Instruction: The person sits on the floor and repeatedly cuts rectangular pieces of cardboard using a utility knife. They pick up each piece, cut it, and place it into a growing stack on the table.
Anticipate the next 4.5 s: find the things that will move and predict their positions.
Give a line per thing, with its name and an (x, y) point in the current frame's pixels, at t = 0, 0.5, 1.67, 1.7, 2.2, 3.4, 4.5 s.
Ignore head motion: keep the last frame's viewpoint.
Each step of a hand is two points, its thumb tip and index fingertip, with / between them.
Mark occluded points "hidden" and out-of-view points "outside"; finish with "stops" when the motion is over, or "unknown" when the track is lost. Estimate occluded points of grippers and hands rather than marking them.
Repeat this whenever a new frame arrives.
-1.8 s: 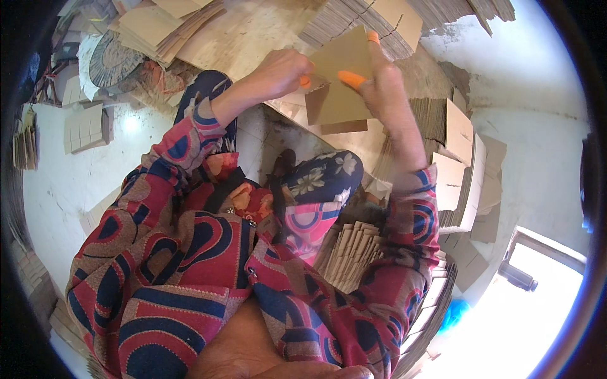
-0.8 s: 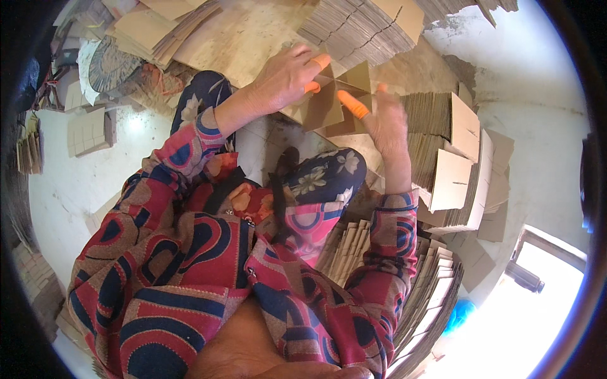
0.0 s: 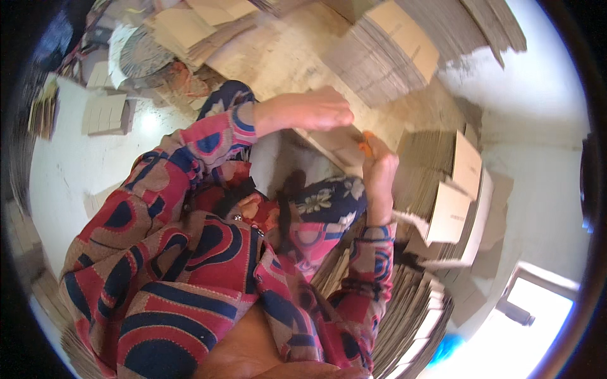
single-slot cardboard sheet: (332, 137) (218, 2) stops
interlocked cardboard divider: (338, 140) outside (224, 3) stops
single-slot cardboard sheet: (449, 214) (449, 214) (455, 210) (457, 212) (469, 220) (434, 142) (463, 177)
double-slot cardboard sheet: (406, 36) (406, 36) hidden hidden hidden (404, 41) (394, 121)
left hand: (333, 124)/(330, 120) (228, 28)/(232, 13) (265, 114)/(256, 109) (265, 113)/(256, 109) (272, 114)/(263, 109) (385, 44)/(381, 40) (358, 110)/(379, 103)
right hand: (366, 147)/(365, 134) (339, 185)/(350, 181) (436, 216)/(437, 226) (439, 217)/(437, 227) (453, 229)/(453, 233) (427, 171)/(448, 174) (454, 197)/(469, 204)

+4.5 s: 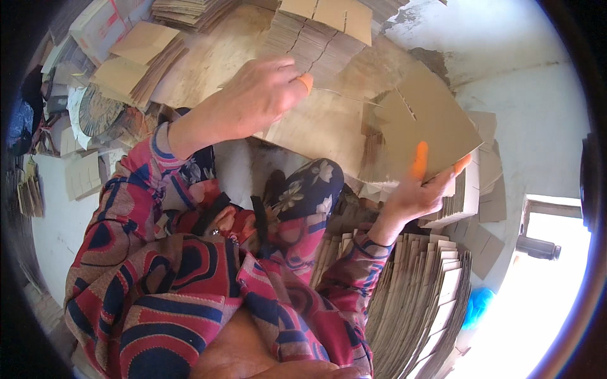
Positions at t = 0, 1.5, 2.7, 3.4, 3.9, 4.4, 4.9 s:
single-slot cardboard sheet: (425, 123) (317, 87) (305, 110) (303, 125) (303, 129) (300, 131) (308, 103)
double-slot cardboard sheet: (318, 91) (278, 110) (283, 104) (272, 104) (265, 106) (271, 111) (291, 99)
single-slot cardboard sheet: (430, 166) (430, 166) (438, 163) (335, 71) (309, 67) (282, 85) (281, 107)
left hand: (285, 94)/(303, 80) (282, 94)/(279, 92) (272, 92)/(269, 69) (262, 98)/(261, 86) (262, 91)/(260, 88) (269, 94)/(267, 89) (269, 99)/(279, 74)
right hand: (424, 148)/(445, 151) (327, 90)/(348, 50) (417, 178)/(429, 161) (378, 82)/(406, 55) (346, 67)/(363, 34) (294, 99)/(295, 66) (301, 106)/(338, 84)

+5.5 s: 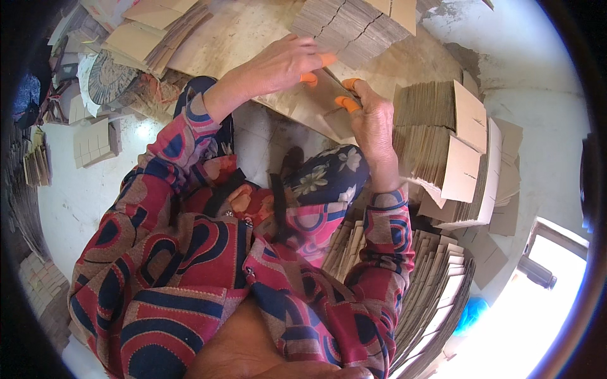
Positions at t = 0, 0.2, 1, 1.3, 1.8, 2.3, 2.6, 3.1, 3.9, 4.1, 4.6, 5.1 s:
single-slot cardboard sheet: (334, 99) (326, 97) outside (166, 5) stops
double-slot cardboard sheet: (318, 93) (313, 94) (150, 9) (161, 9) stops
single-slot cardboard sheet: (308, 93) (306, 95) (138, 18) (157, 12) stops
single-slot cardboard sheet: (461, 170) (461, 170) (461, 170) (461, 170) (463, 172) (496, 181) (482, 127) (444, 92) (472, 127) (475, 125) (415, 93) (397, 84)
double-slot cardboard sheet: (393, 9) (393, 9) (393, 9) (393, 9) (393, 9) (393, 9) (393, 9) outside (505, 42) (395, 104) (328, 94) (320, 92)
left hand: (311, 82)/(324, 66) (309, 83)/(312, 78) (157, 33)/(155, 21) (187, 29)/(176, 29) (248, 117)/(240, 110) (250, 112)/(243, 104) (314, 43)/(320, 18) (355, 0)/outside (384, 7)/(380, 2) (331, 81)/(333, 75) (322, 82)/(322, 75) (324, 76)/(323, 70)
right hand: (350, 98)/(349, 88) (353, 100)/(347, 91) (302, 163)/(309, 154) (370, 170)/(380, 164) (439, 184)/(449, 185) (480, 208)/(484, 201) (482, 186)/(489, 182) (449, 153)/(452, 151) (463, 179)/(477, 177) (475, 174)/(492, 169) (458, 127)/(469, 110) (440, 105)/(447, 88)

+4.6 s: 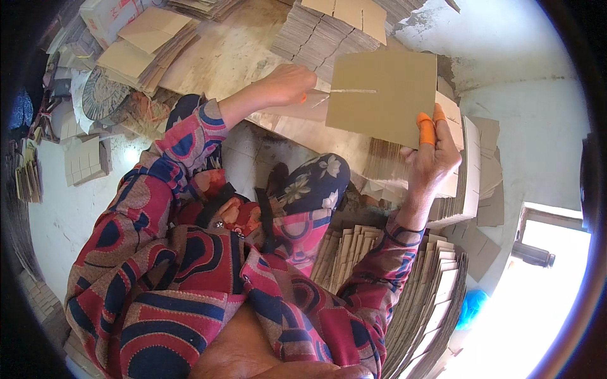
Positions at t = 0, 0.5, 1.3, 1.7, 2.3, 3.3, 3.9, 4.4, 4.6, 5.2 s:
single-slot cardboard sheet: (382, 97) (367, 90) (315, 107) (319, 107) (318, 108) (320, 132) (331, 100) (314, 108) (293, 116) (205, 11)
double-slot cardboard sheet: (303, 102) (300, 103) (296, 110) (298, 105) (295, 105) (281, 106) (313, 96) (294, 106) (282, 112) (179, 25)
single-slot cardboard sheet: (445, 117) (445, 117) (445, 117) (442, 114) (453, 105) (321, 76) (289, 105) (286, 114) (275, 117) (160, 36)
left hand: (300, 96)/(299, 91) (301, 91)/(301, 85) (301, 95)/(299, 88) (297, 107)/(293, 84) (274, 97)/(270, 72) (281, 98)/(271, 93) (280, 95)/(279, 90) (282, 101)/(280, 94) (288, 91)/(292, 77) (169, 71)/(174, 41)
right hand: (425, 122)/(435, 105) (406, 104)/(413, 89) (323, 118)/(330, 104) (430, 119)/(447, 123) (450, 116)/(455, 120) (345, 77)/(360, 44) (294, 128)/(306, 80) (306, 110)/(331, 92) (305, 115)/(308, 105) (286, 112)/(289, 91)

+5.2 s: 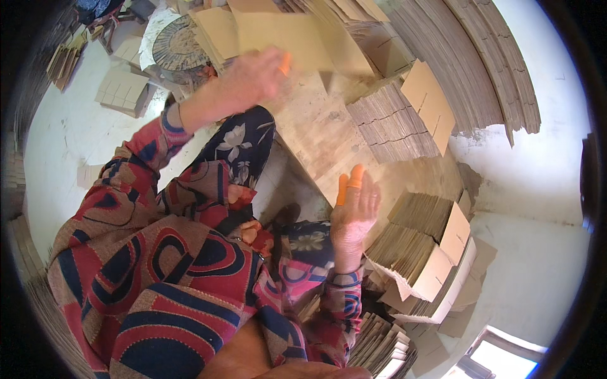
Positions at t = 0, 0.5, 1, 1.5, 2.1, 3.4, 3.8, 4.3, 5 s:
single-slot cardboard sheet: (327, 45) (269, 24) stops
double-slot cardboard sheet: (299, 43) (262, 24) stops
single-slot cardboard sheet: (277, 40) (256, 24) stops
single-slot cardboard sheet: (455, 234) (455, 234) (455, 234) (458, 232) (478, 221) (428, 198) (423, 191) (426, 190) (381, 176)
double-slot cardboard sheet: (429, 104) (429, 104) (429, 104) (429, 104) (432, 110) (357, 169) (352, 168) stops
left hand: (268, 80)/(289, 57) (236, 59)/(240, 56) (275, 90)/(268, 83) (349, 133)/(339, 123) (415, 121)/(422, 107) (363, 162)/(360, 157) (362, 161)/(360, 157) (364, 163)/(363, 158) (367, 166)/(368, 159)
right hand: (346, 180)/(360, 167) (336, 209)/(343, 201) (422, 244)/(433, 239) (440, 234)/(443, 239) (467, 257)/(471, 257) (444, 232)/(458, 218) (444, 222)/(461, 207) (445, 217)/(459, 202) (383, 195)/(400, 174)

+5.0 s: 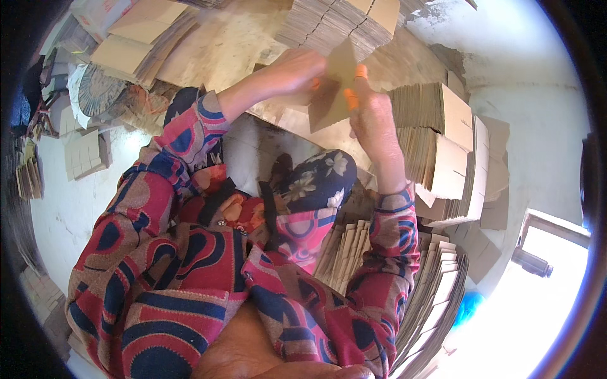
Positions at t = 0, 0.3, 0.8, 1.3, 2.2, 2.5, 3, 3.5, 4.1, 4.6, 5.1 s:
single-slot cardboard sheet: (334, 85) (323, 96) (323, 100) (322, 100) (340, 88) (335, 93) (302, 115) (152, 6) (153, 13) stops
double-slot cardboard sheet: (299, 97) (303, 97) (299, 92) (293, 89) (316, 85) (315, 86) (289, 111) (137, 20) (148, 17) stops
single-slot cardboard sheet: (457, 117) (457, 117) (452, 112) (423, 63) (297, 92) (302, 97) (278, 111) (120, 33) (143, 21) stops
single-slot cardboard sheet: hidden hidden hidden hidden (454, 115) (454, 115) (454, 115) (454, 115) (454, 115) (455, 114) (471, 84)
left hand: (316, 82)/(313, 76) (306, 87)/(301, 75) (277, 81)/(273, 62) (274, 83)/(273, 68) (288, 84)/(284, 80) (288, 88)/(299, 66) (281, 103)/(294, 94) (137, 42)/(136, 21) (197, 59)/(185, 48) (223, 92)/(215, 83) (329, 20)/outside
right hand: (347, 104)/(354, 74) (377, 97)/(403, 88) (432, 117)/(441, 126) (469, 95)/(485, 81) (315, 108)/(323, 83) (319, 100)/(357, 84) (321, 115)/(318, 109) (316, 137)/(323, 125) (435, 137)/(447, 135) (436, 120)/(440, 129) (473, 135)/(480, 132)

